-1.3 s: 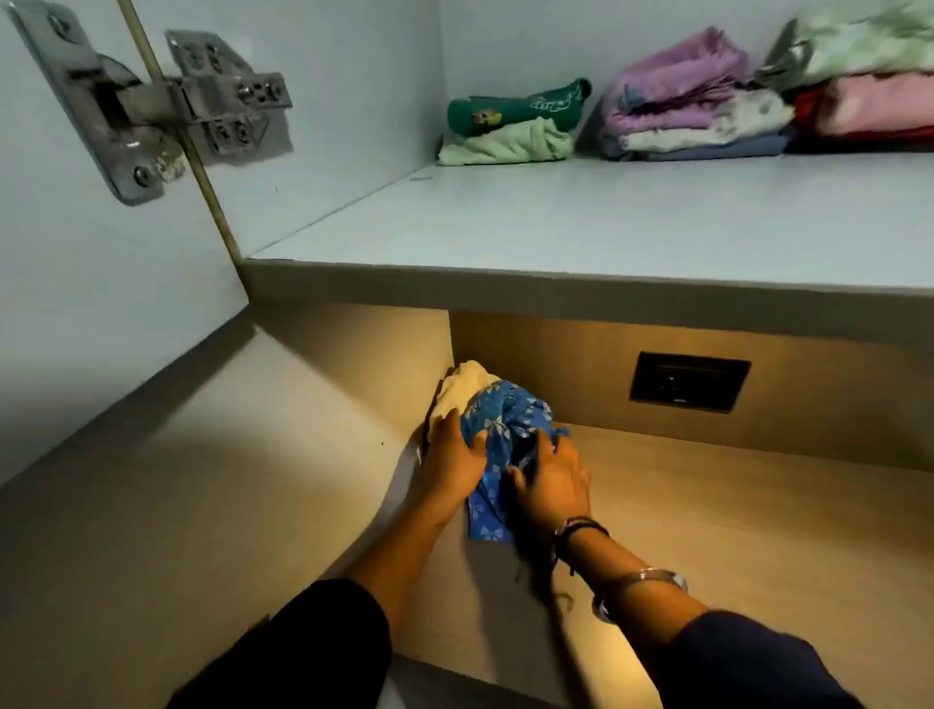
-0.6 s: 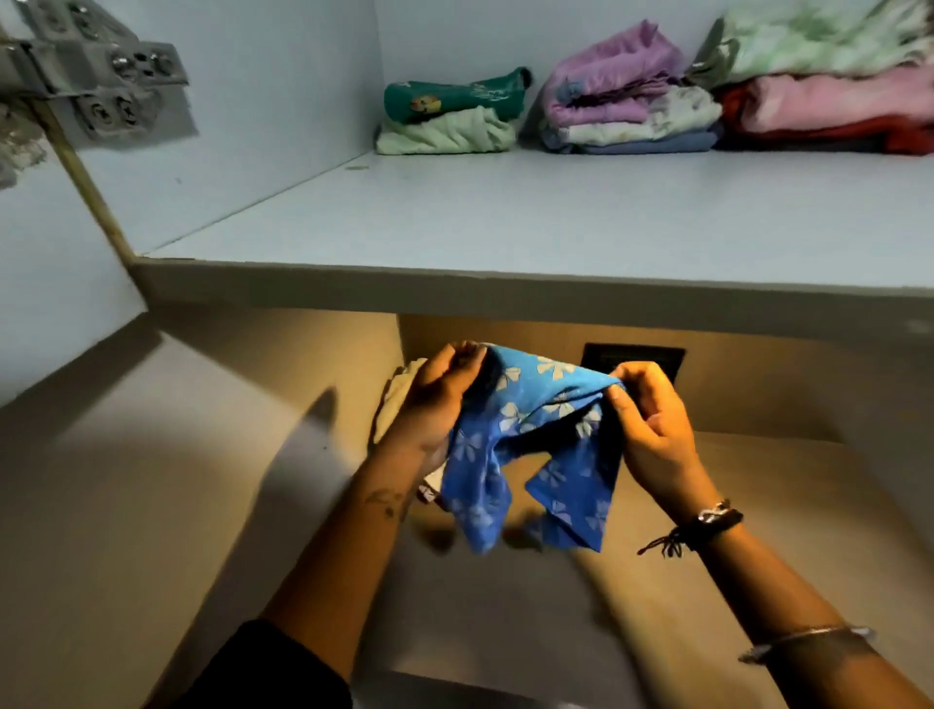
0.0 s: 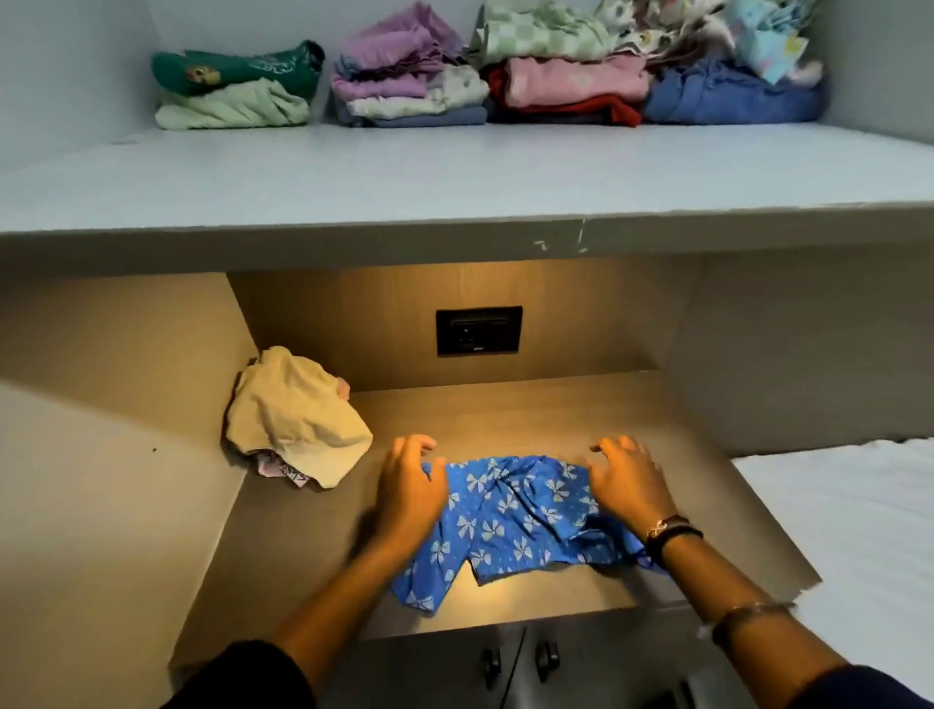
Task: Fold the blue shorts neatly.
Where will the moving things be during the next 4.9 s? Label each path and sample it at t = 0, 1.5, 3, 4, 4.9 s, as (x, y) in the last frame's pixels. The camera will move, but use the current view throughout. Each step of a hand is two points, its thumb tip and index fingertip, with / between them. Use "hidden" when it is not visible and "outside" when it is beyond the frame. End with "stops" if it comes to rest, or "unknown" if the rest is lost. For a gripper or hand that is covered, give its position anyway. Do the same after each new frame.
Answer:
blue bow-print shorts: (518, 519) (597, 443) (571, 461) (593, 450) (457, 539)
left hand: (437, 458)/(432, 445) (488, 365)/(503, 371) (545, 381)/(552, 351) (468, 336)/(477, 332) (332, 513)/(330, 530)
right hand: (595, 461)/(594, 450) (648, 393)/(625, 387) (585, 394)/(563, 380) (679, 432)/(661, 439) (584, 558)/(582, 557)

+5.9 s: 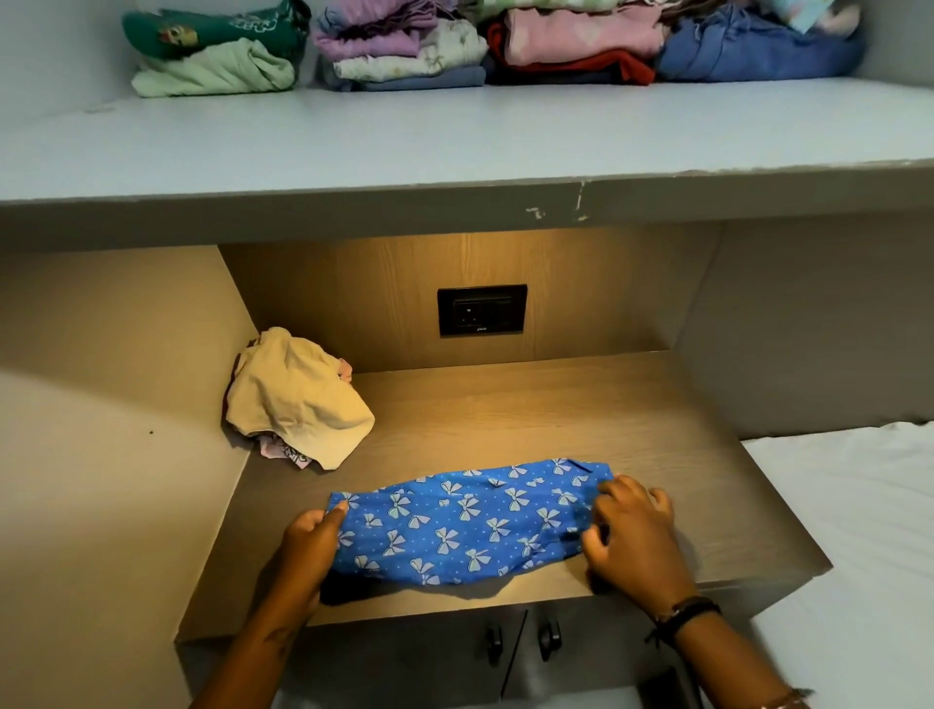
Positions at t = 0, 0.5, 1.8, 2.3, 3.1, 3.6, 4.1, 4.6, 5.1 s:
blue bow-print shorts: (464, 523) (492, 514) (561, 506) (556, 512) (565, 509) (593, 515) (674, 486) (688, 500) (682, 471)
left hand: (342, 507)/(340, 519) (372, 474)/(366, 485) (505, 497)/(493, 508) (531, 445)/(529, 456) (530, 489)/(525, 475) (615, 490)/(607, 496) (691, 452)/(691, 457) (711, 479)/(702, 445) (611, 458)/(580, 423)
right hand: (588, 529)/(589, 521) (353, 544)/(372, 510) (503, 585)/(517, 527) (583, 514)/(567, 507) (610, 553)/(598, 507) (635, 513)/(633, 496) (731, 461)/(722, 458) (747, 478)/(745, 449) (698, 468)/(696, 456)

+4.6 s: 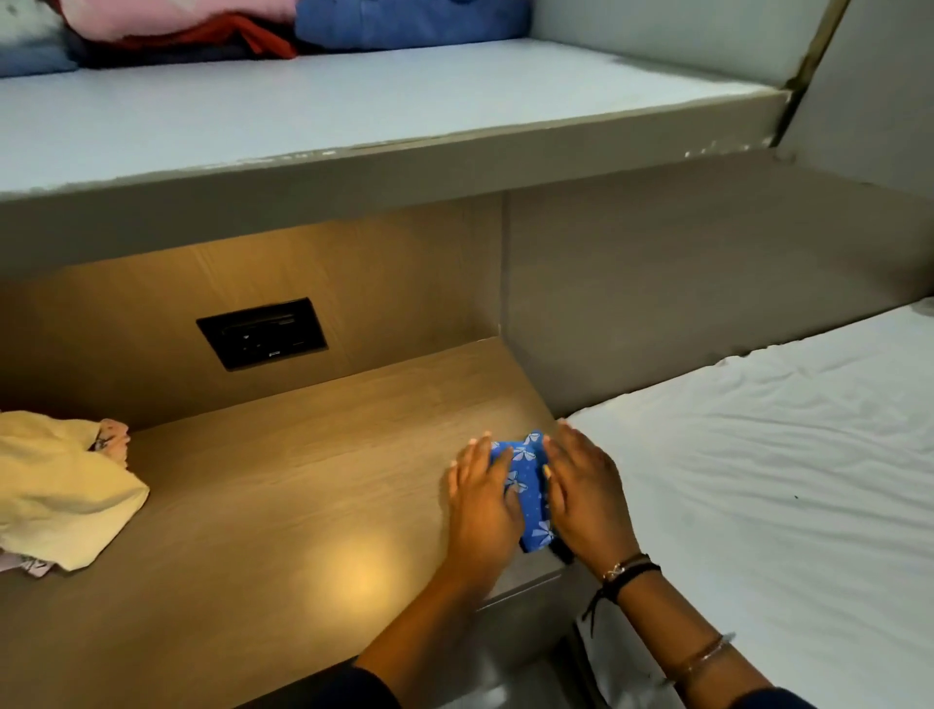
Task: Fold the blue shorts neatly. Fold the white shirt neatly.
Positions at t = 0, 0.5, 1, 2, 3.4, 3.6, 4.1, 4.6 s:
blue bow-print shorts: (527, 490) (507, 466) (537, 477) stops
white printed shirt: (61, 487) (61, 487) (53, 470) (215, 525) (314, 589) (315, 593) (330, 564) (256, 544)
left hand: (510, 480)/(504, 444) (396, 487)/(372, 450) outside outside (203, 510)/(214, 519) (214, 485)/(235, 496) (213, 524)/(226, 437) (179, 429)/(163, 430)
right hand: (546, 471)/(546, 439) (486, 477)/(496, 459) (29, 577)/(70, 537) (146, 428)/(151, 394) (205, 461)/(210, 501) (198, 480)/(215, 507) (264, 502)/(221, 502) (214, 479)/(234, 448)

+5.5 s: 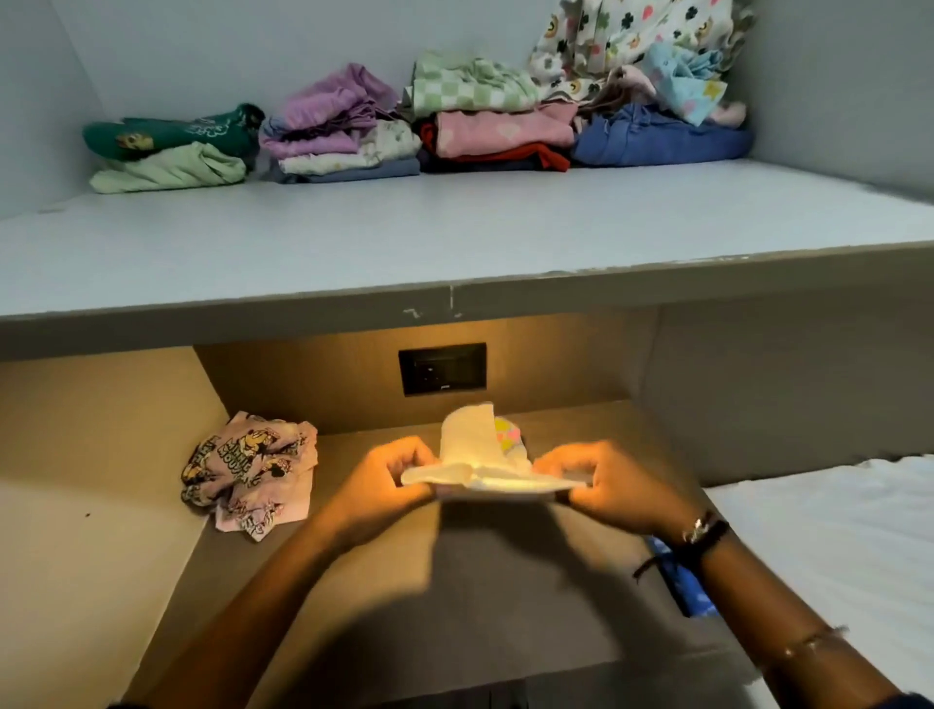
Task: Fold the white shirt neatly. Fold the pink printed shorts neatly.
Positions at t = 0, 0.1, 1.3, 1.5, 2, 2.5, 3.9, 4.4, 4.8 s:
white printed shirt: (485, 460) (488, 526) (482, 535) (484, 547) (479, 563) (469, 555) (721, 538) (708, 553) (663, 541)
left hand: (443, 488)/(434, 481) (458, 568)/(442, 560) (456, 602)/(469, 548) (449, 575)/(448, 593) (454, 554)/(445, 558) (441, 540)/(424, 527) (694, 556)/(678, 509) (688, 574)/(650, 512) (316, 494)/(289, 445)
right hand: (553, 492)/(530, 486) (549, 569)/(543, 572) (507, 610)/(492, 559) (515, 592)/(510, 593) (512, 534)/(522, 555) (495, 564)/(493, 534) (713, 539)/(714, 513) (711, 558)/(700, 527) (435, 510)/(436, 482)

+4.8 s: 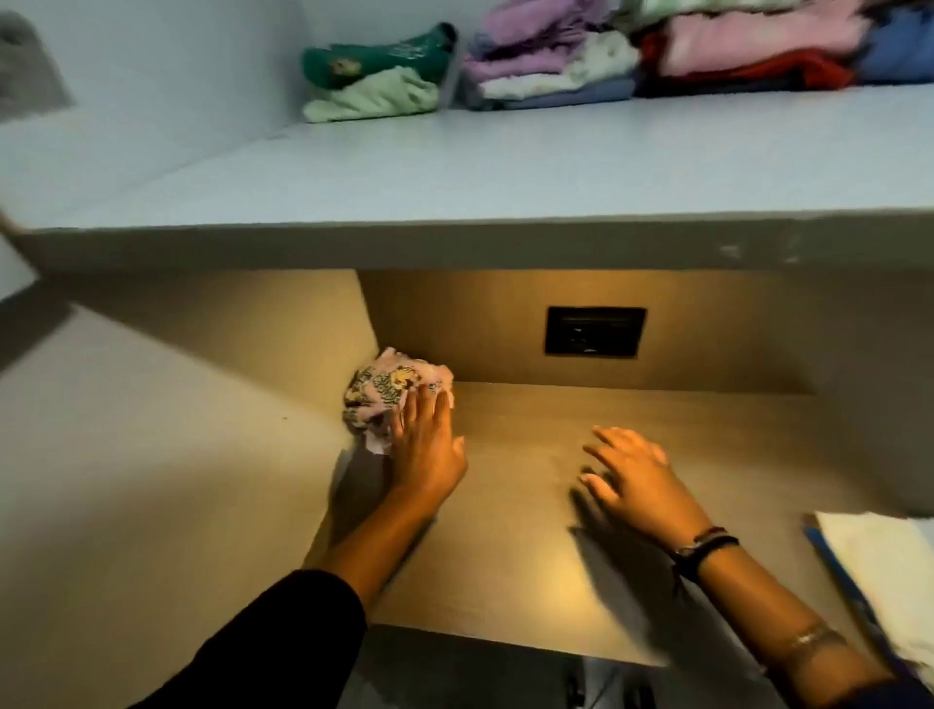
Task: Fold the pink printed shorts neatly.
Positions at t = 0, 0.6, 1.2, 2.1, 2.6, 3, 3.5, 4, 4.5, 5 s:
pink Minnie Mouse shorts: (388, 395) (423, 406) (517, 522) (602, 560) (605, 574) (628, 497) (633, 389) (607, 538) stops
left hand: (463, 437)/(442, 387) (414, 393)/(408, 390) (504, 423)/(508, 421) (575, 602)/(583, 576) (600, 471)/(580, 453) (571, 409)/(566, 415) (551, 354)/(575, 337) (546, 614)/(570, 559) (536, 625)/(550, 603) (558, 493)/(585, 512)
right hand: (583, 477)/(584, 449) (433, 403)/(443, 380) (556, 474)/(550, 476) (674, 620)/(688, 629) (654, 500)/(670, 507) (738, 449)/(741, 450) (750, 378)/(767, 366) (728, 661)/(705, 610) (718, 662)/(702, 635) (701, 549)/(670, 530)

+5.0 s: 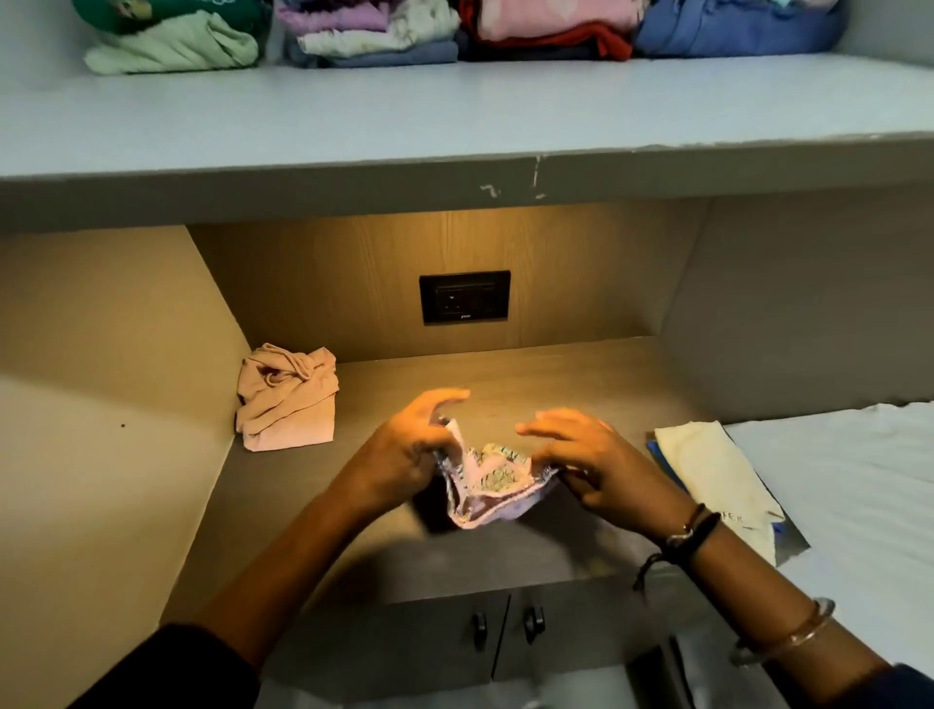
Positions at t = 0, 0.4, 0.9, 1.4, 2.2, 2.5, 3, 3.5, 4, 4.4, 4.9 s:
pink Minnie Mouse shorts: (493, 482) (503, 490) (513, 438) (507, 465) (500, 500) (492, 476) (556, 488) (559, 492) (556, 484) (570, 463) (665, 464)
left hand: (431, 451)/(455, 463) (514, 406)/(494, 366) (528, 386)/(505, 378) (441, 401)/(435, 420) (440, 489)/(436, 502) (456, 460)/(444, 472) (591, 464)/(571, 472) (559, 482)/(556, 446) (529, 483)/(518, 491) (567, 470)/(574, 475) (658, 442)/(663, 443)
right hand: (556, 474)/(529, 464) (519, 425)/(515, 415) (546, 379)/(544, 332) (560, 458)/(551, 459) (464, 535)/(471, 477) (484, 529)/(495, 468) (564, 550)/(581, 489) (564, 517)/(568, 466) (544, 529)/(562, 481) (552, 499)/(564, 473) (697, 461)/(682, 438)

